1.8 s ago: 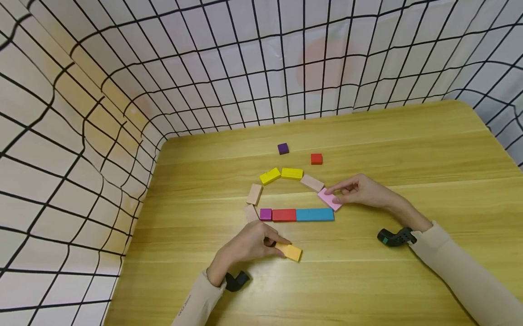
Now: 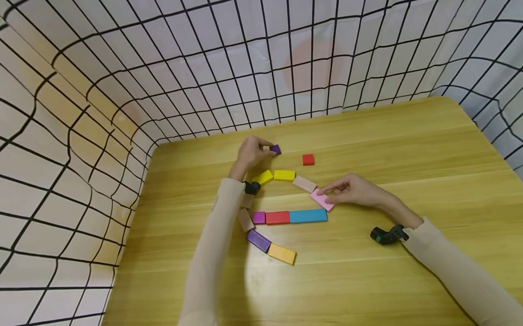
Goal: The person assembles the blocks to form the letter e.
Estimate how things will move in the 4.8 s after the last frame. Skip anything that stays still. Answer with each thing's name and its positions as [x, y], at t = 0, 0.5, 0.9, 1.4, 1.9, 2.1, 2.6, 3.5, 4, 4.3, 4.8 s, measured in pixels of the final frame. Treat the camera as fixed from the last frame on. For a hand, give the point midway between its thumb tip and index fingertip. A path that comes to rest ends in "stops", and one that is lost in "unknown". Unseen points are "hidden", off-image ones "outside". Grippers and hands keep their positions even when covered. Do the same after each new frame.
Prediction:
small dark purple square block: [275, 149] [273, 149] [272, 150] [273, 151] [271, 149] [268, 147] [286, 206] [309, 259] [309, 259] [309, 260] [303, 264]
left hand: [278, 149] [278, 148] [279, 150] [279, 151] [277, 149] [276, 149] [294, 206] [318, 260] [316, 258] [314, 259] [309, 263]

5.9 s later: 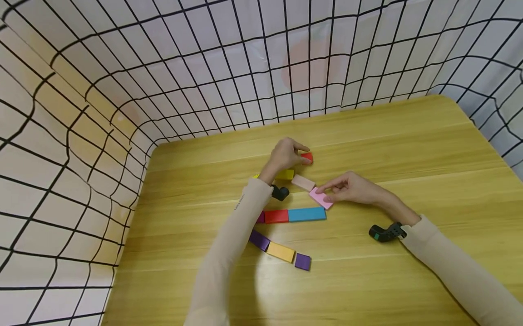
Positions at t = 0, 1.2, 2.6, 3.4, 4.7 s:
small red square block: [307, 158] [322, 190] [316, 260] [317, 268] [316, 269]
left hand: [314, 156] [329, 191] [323, 260] [324, 270] [262, 242]

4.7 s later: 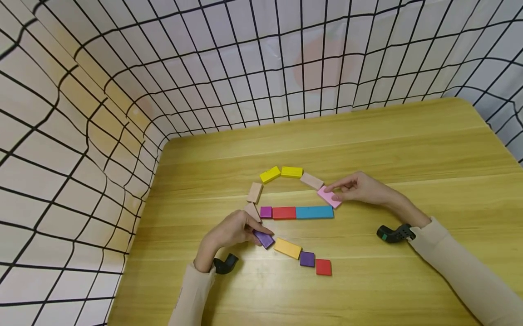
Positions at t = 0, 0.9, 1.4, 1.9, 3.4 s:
left hand: [270, 238] [285, 250] [301, 253] [309, 260] [325, 270]

